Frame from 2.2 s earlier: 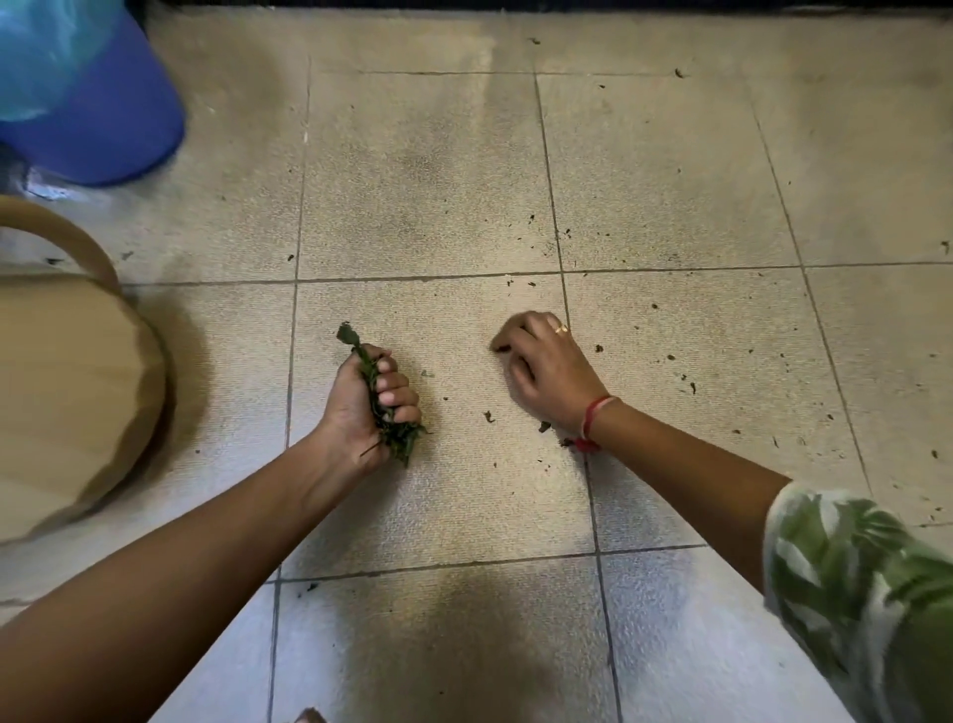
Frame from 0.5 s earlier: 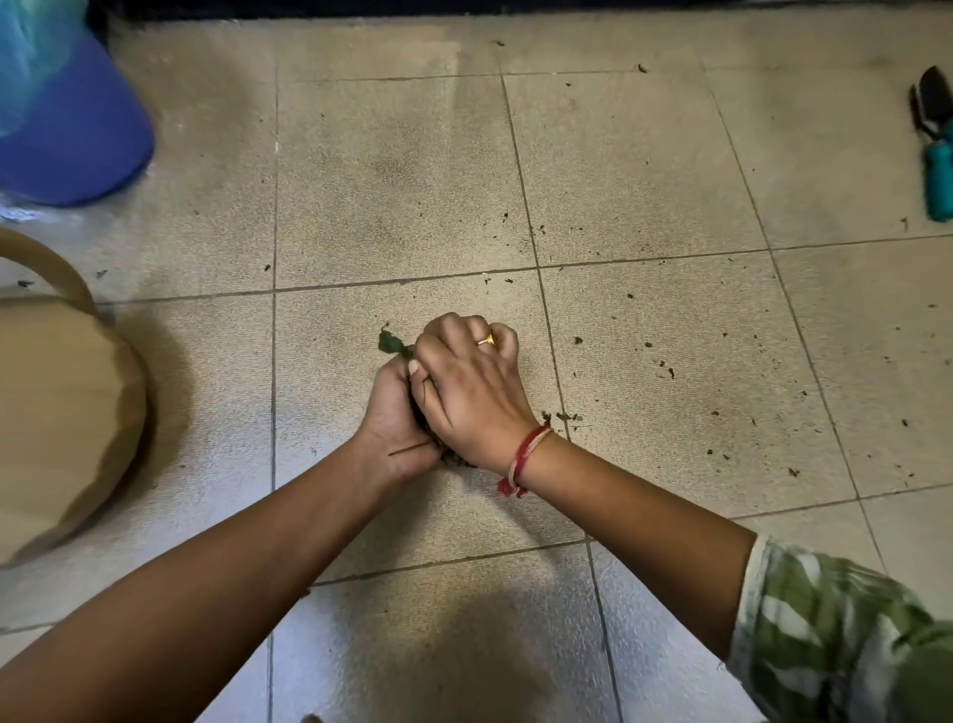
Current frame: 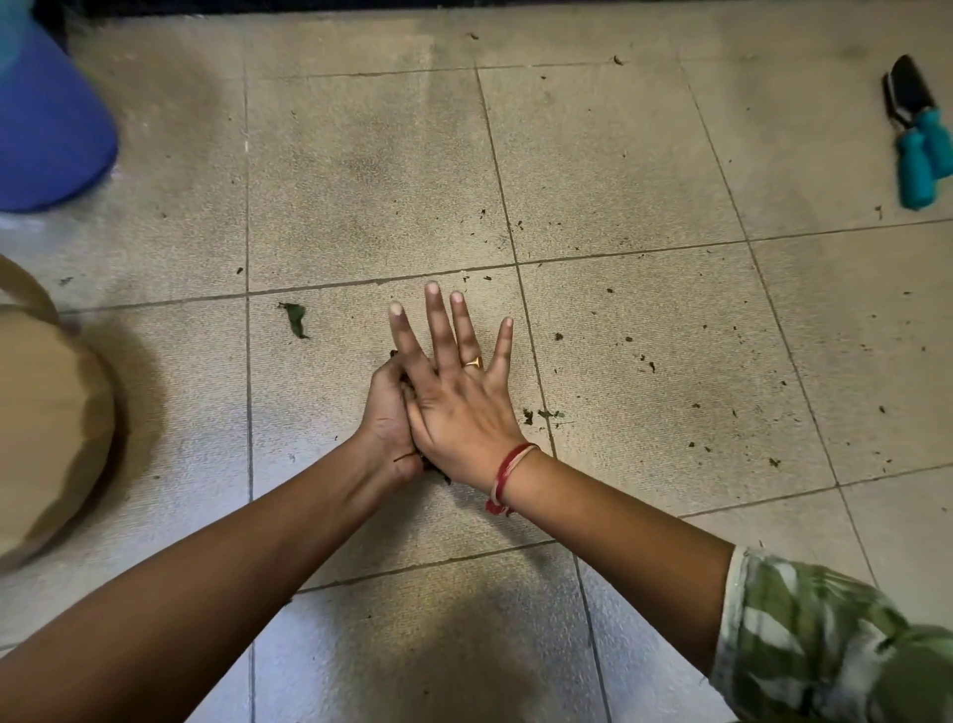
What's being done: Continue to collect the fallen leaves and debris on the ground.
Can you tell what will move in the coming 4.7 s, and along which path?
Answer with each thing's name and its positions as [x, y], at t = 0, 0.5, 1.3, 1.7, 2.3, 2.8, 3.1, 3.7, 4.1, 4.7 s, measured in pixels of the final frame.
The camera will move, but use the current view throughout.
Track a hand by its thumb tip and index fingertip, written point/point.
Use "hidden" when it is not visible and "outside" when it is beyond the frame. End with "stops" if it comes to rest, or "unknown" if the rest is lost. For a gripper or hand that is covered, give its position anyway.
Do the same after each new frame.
bunch of green leaves: hidden [411, 428] [340, 434] [360, 443] [299, 373] [291, 410] [251, 412] [229, 414] [264, 418] [304, 427]

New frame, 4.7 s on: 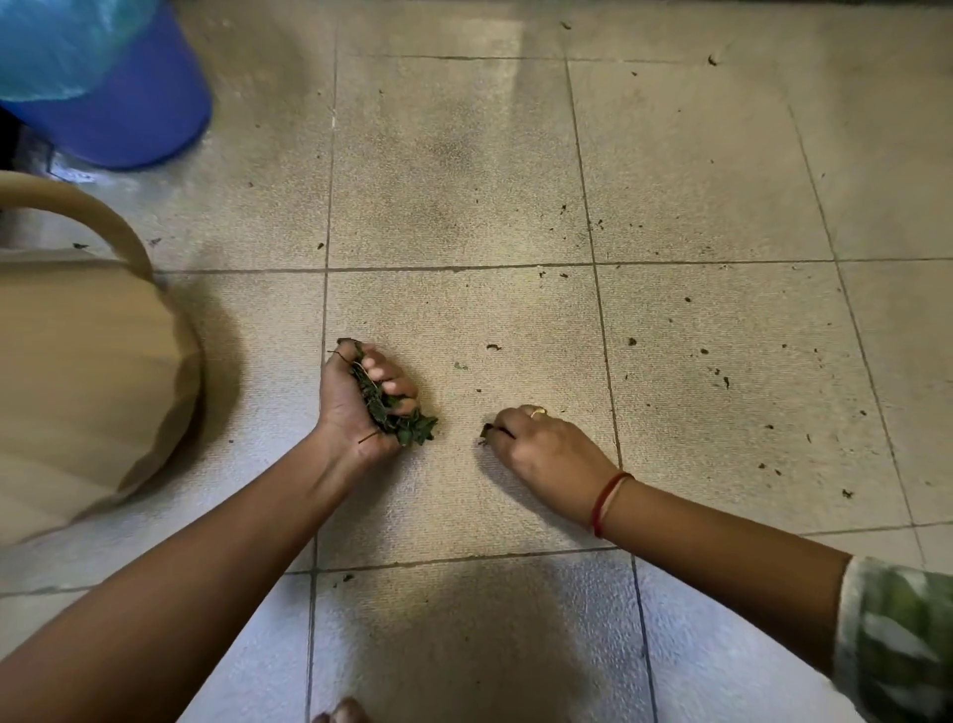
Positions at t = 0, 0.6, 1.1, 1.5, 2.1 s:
bunch of green leaves: [383, 408] [458, 430] [475, 375] [482, 402] [640, 337]
left hand: [376, 350]/[367, 369] [472, 350]/[488, 367] [488, 346]/[490, 377] [501, 349]/[481, 366] [671, 297]/[662, 307]
right hand: [532, 464]/[507, 453] [478, 397]/[459, 373] [492, 446]/[472, 371] [644, 364]/[633, 319] [867, 452]/[854, 439]

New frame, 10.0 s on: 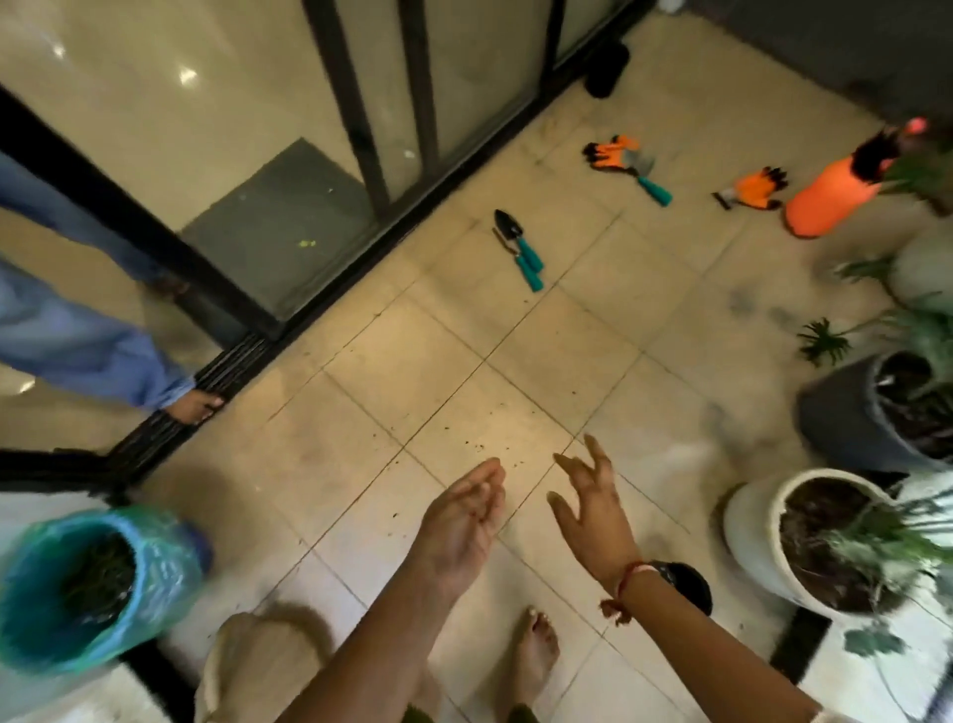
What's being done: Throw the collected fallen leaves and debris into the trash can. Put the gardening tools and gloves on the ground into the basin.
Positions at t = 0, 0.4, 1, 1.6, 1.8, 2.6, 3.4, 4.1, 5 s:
left hand: [491, 484]/[499, 462] [597, 360]/[610, 391] [571, 225]/[580, 228] [608, 161]/[613, 160] [657, 129]/[661, 125] [642, 38]/[644, 35] outside [849, 77]/[853, 78] [823, 140]/[818, 143]
right hand: [544, 486]/[546, 454] [760, 412]/[748, 446] [667, 236]/[693, 199] [748, 218]/[735, 209] [794, 169]/[777, 160] [726, 93]/[719, 82] [891, 26]/[887, 13] [936, 87]/[948, 89] [890, 138]/[905, 139]

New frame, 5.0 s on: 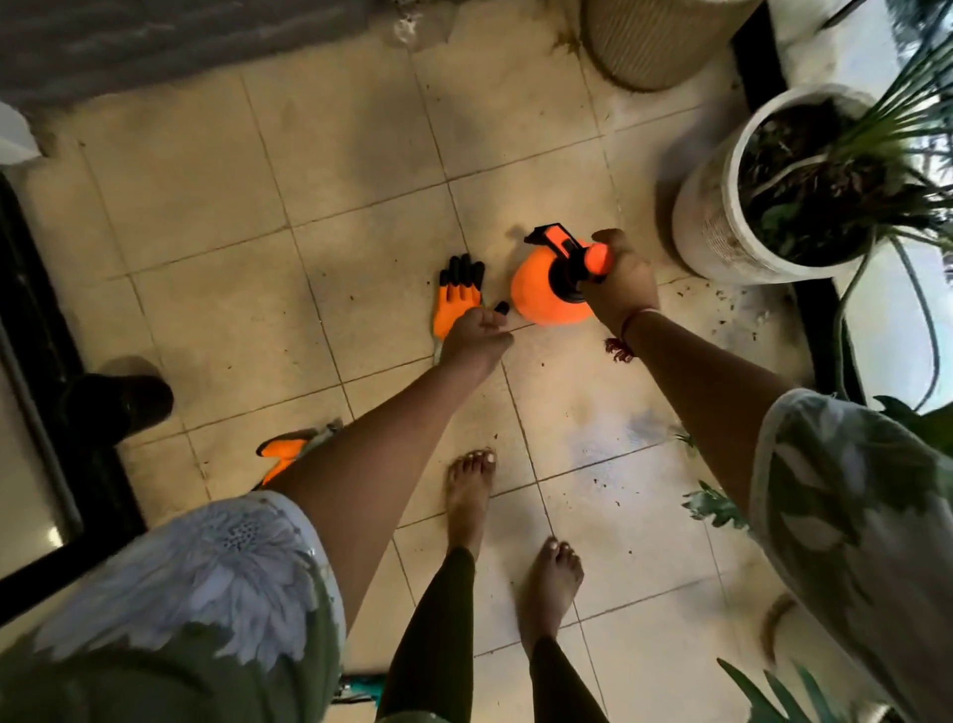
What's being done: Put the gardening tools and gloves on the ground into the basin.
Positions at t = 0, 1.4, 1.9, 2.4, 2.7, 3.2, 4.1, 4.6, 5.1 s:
orange pump spray bottle: [555, 280] [566, 336] [642, 648] outside outside outside outside outside outside
left hand: [504, 342]/[497, 330] [537, 365]/[532, 305] outside/[607, 621] outside outside outside outside outside outside
right hand: [585, 275]/[597, 240] [579, 358]/[613, 335] outside outside outside outside outside outside outside

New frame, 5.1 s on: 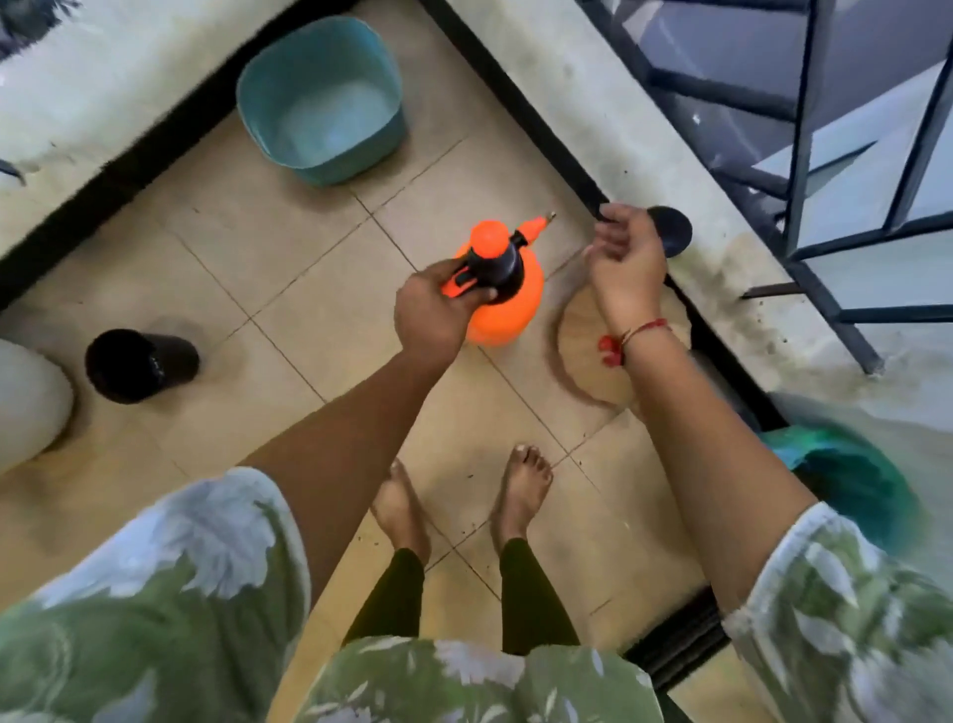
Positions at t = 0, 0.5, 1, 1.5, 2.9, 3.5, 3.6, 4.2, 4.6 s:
orange pump spray bottle: [497, 286] [543, 233] [545, 237] [493, 257] hidden hidden hidden hidden hidden
left hand: [495, 293]/[472, 264] [541, 242]/[525, 215] [533, 276]/[510, 220] [447, 329]/[433, 310] outside outside outside outside outside
right hand: [595, 255]/[598, 222] [536, 264]/[549, 225] [541, 271]/[563, 234] [441, 313]/[434, 298] outside outside outside outside outside

